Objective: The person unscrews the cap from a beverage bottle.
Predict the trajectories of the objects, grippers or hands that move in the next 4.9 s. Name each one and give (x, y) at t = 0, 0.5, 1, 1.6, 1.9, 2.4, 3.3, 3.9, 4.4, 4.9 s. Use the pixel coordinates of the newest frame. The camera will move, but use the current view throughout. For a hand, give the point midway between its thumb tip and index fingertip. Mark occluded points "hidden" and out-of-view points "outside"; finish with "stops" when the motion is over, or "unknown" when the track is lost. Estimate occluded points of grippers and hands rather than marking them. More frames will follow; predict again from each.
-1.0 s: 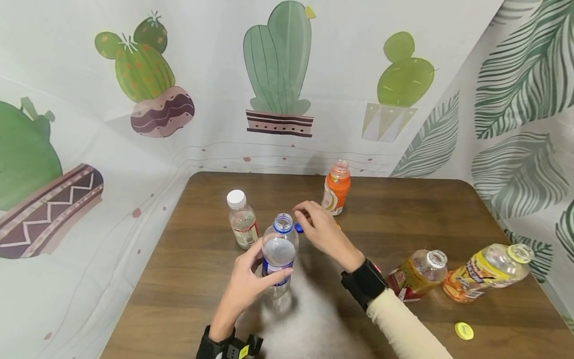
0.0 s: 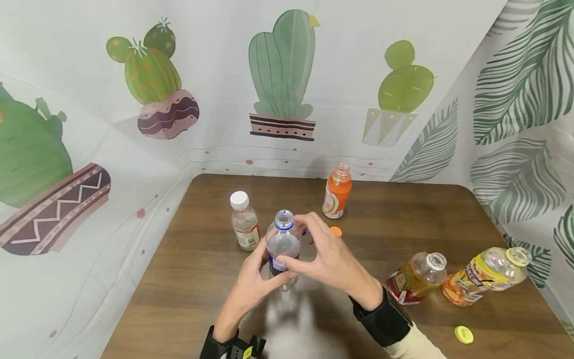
clear bottle with blue label: (283, 253) (300, 194) (302, 186) stops
clear bottle with red and white label: (245, 225) (245, 225) (245, 225) (245, 225) (245, 225) (245, 225) (248, 228) (273, 217) (298, 237) (290, 257)
white plastic bottle cap: (239, 199) (239, 199) (239, 199) (239, 199) (239, 199) (239, 199) (241, 201) (273, 182) (302, 200) (313, 221)
left hand: (282, 249) (277, 245) (281, 249) (279, 251) (278, 251) (280, 256) (279, 259) (266, 245) (280, 243) (294, 253)
right hand: (281, 240) (301, 180) (300, 172) (300, 173) (301, 172) (290, 167) (239, 207) (270, 193) (296, 211) (306, 225)

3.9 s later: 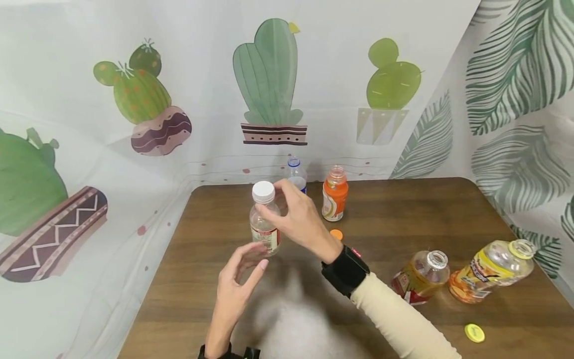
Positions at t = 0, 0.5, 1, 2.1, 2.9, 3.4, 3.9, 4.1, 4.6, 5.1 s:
clear bottle with red and white label: (265, 225) (288, 244) (285, 264) (295, 276) stops
white plastic bottle cap: (263, 190) (289, 208) (301, 227) (317, 239) (325, 238) (321, 239) (315, 239) (314, 241) (315, 241) (320, 240)
left hand: (260, 254) (274, 251) (289, 260) (300, 272) stops
right hand: (260, 201) (285, 218) (295, 232) (310, 243) (319, 246) (317, 247) (307, 245) (306, 247) (307, 234) (310, 243)

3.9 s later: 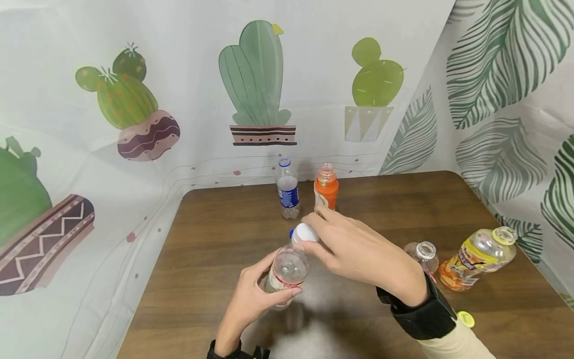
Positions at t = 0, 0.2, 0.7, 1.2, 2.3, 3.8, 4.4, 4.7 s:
clear bottle with red and white label: (286, 274) (287, 276) (288, 276) (290, 275) (276, 276) (246, 273) (245, 270) (247, 268)
white plastic bottle cap: (305, 235) (304, 238) (307, 238) (310, 236) (292, 207) hidden hidden hidden
left hand: (290, 269) (290, 271) (291, 271) (294, 270) (278, 272) (248, 272) (247, 269) (249, 267)
right hand: (298, 242) (296, 243) (297, 231) (301, 239) (282, 208) (245, 239) (250, 225) (255, 213)

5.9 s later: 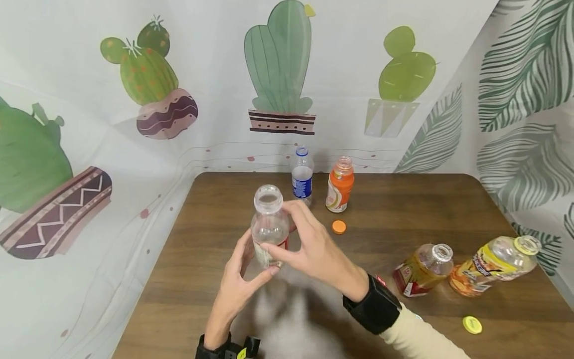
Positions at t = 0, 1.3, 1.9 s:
clear bottle with red and white label: (270, 231) (264, 184) (264, 187)
right hand: (265, 228) (260, 178) (262, 182)

